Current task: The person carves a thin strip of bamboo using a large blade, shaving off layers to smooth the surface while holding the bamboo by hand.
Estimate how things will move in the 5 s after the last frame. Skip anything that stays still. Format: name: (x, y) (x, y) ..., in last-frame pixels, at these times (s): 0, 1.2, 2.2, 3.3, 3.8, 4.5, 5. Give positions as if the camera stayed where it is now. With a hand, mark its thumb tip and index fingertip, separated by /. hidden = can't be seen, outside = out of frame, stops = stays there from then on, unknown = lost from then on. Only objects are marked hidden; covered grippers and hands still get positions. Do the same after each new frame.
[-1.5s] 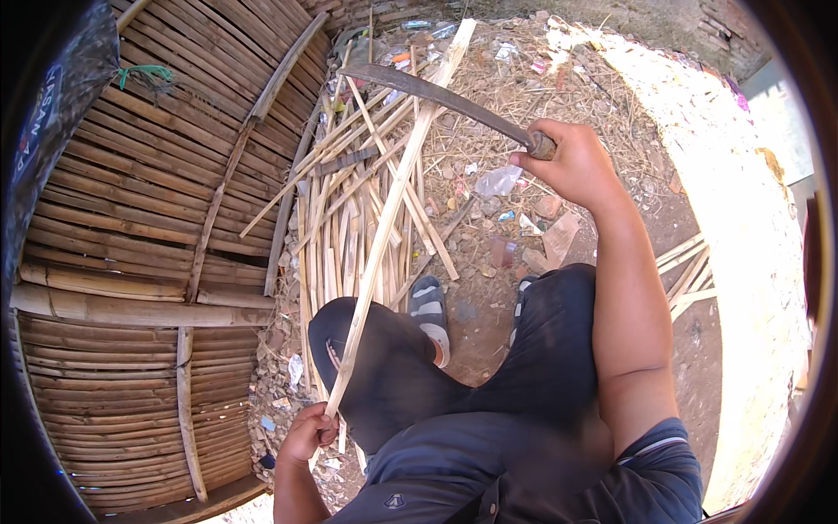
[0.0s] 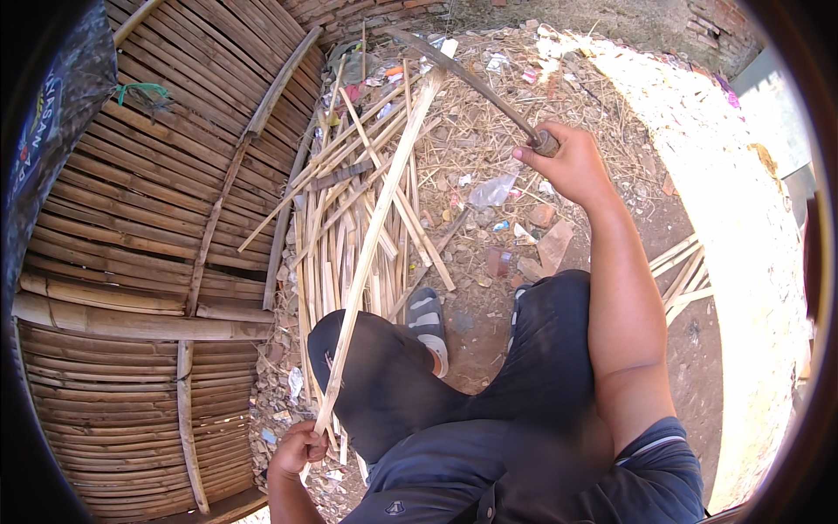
long bamboo strip: (375, 231) (324, 293) (264, 227) (350, 298) (307, 190) (307, 210) (317, 207)
machete with wooden handle: (482, 89) (503, 99) (485, 140) (512, 144) (472, 166) (483, 207) (469, 202)
left hand: (314, 435)/(321, 440) (279, 343)/(271, 329) (205, 223)/(180, 200) (284, 329)/(296, 287) (244, 151)/(262, 155) (215, 182)/(232, 187) (228, 172)/(240, 182)
right hand: (517, 153)/(531, 140) (515, 160)/(533, 135) (518, 201)/(527, 177) (529, 194)/(538, 174) (494, 203)/(509, 190) (484, 244)/(497, 240) (465, 245)/(479, 240)

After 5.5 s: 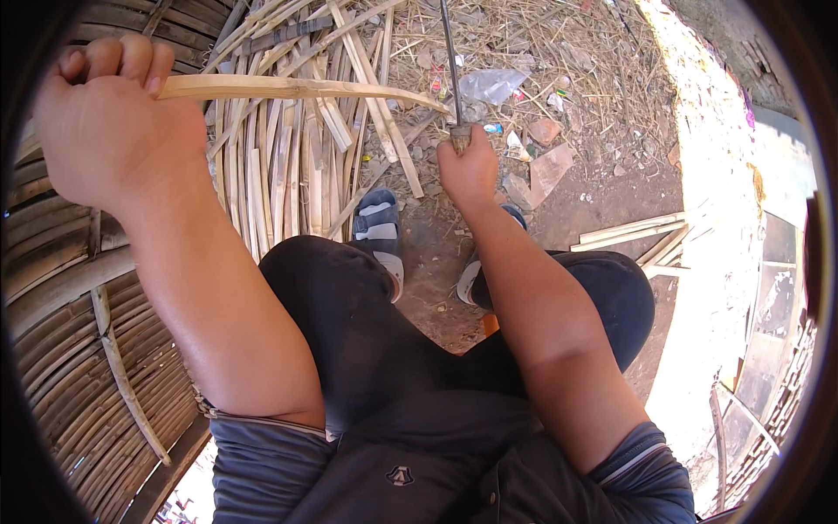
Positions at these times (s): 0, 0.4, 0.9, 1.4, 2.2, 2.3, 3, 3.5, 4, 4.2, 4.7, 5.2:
long bamboo strip: (229, 86) (243, 74) (246, 73) (257, 66) (305, 58) (308, 51) (300, 54) (288, 57) (287, 60) (275, 58) (274, 54) (272, 67)
machete with wooden handle: (454, 81) (458, 97) (450, 120) (454, 134) (452, 134) (452, 134) (460, 132) (457, 140) (456, 136) (456, 133) (451, 153) (449, 156)
right hand: (446, 145)/(462, 137) (447, 164)/(465, 155) (449, 168)/(466, 158) (454, 176)/(469, 168) (448, 186)/(467, 179) (446, 188)/(464, 181) (447, 186)/(463, 179) (446, 196)/(466, 187) (446, 196)/(464, 185) (445, 188)/(461, 181) (437, 196)/(444, 197) (441, 202)/(457, 197)

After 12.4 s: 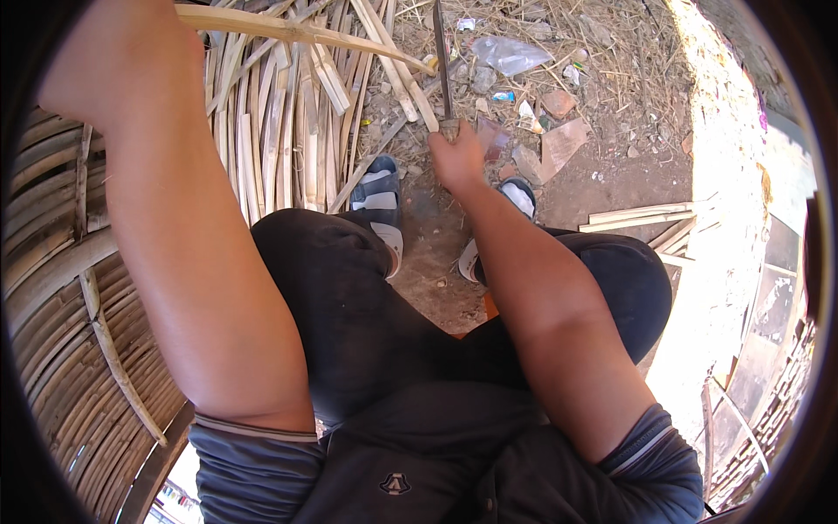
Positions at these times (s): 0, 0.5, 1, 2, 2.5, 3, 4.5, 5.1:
long bamboo strip: (242, 22) (226, 20) (212, 30) (209, 34) (209, 33) hidden (216, 36) (216, 35)
machete with wooden handle: (444, 76) (444, 101) (428, 91) (424, 92) (424, 98) (429, 104) (426, 98) (425, 97)
right hand: (432, 135)/(445, 127) (436, 149)/(446, 150) (422, 122)/(423, 131) (421, 133)/(435, 133) (422, 143)/(438, 135) (427, 139)/(445, 134) (415, 130)/(414, 139) (418, 136)/(424, 142)

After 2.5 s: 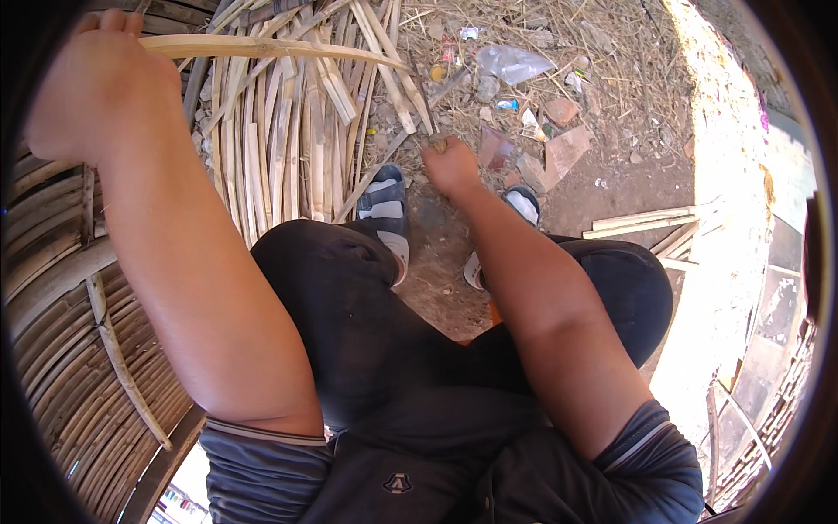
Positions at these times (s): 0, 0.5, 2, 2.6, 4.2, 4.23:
long bamboo strip: (216, 46) hidden (223, 49) (223, 49) (250, 71) (247, 84)
right hand: (427, 152)/(442, 144) (431, 148)/(448, 143) (419, 140)/(418, 149) (423, 145)/(429, 151) (513, 20)/outside (518, 22)/outside

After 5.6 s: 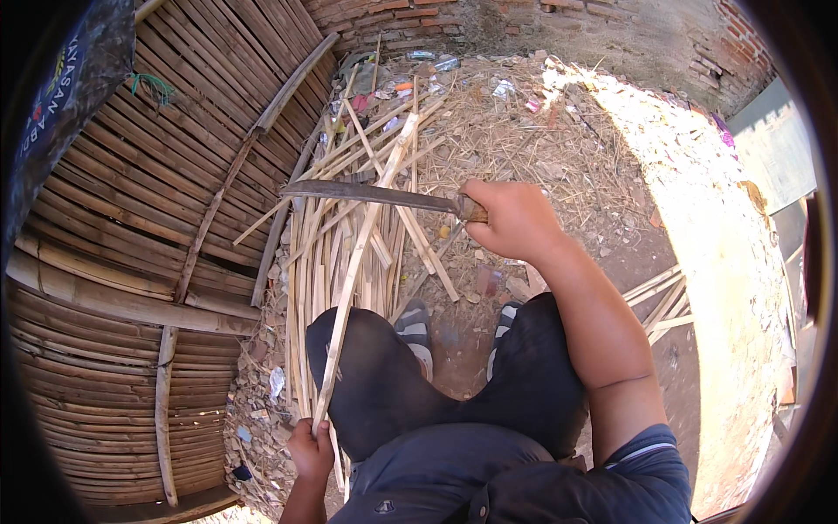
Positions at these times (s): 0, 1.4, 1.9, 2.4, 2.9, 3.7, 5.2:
long bamboo strip: (356, 259) (372, 274) (375, 277) (372, 281) (384, 296) (395, 290) (388, 271)
machete with wooden handle: (390, 196) (427, 173) (443, 176) (431, 176) (433, 191) (454, 171) (447, 163)
left hand: (323, 422)/(317, 427) (313, 428)/(314, 439) (313, 431)/(312, 437) (317, 444)/(316, 449) (334, 450)/(329, 452) (338, 445)/(330, 444) (341, 439)/(333, 441)
right hand: (476, 224)/(473, 203) (477, 231)/(479, 207) (506, 211)/(505, 191) (494, 222)/(498, 201) (511, 214)/(509, 200) (522, 205)/(518, 190) (483, 223)/(492, 204)

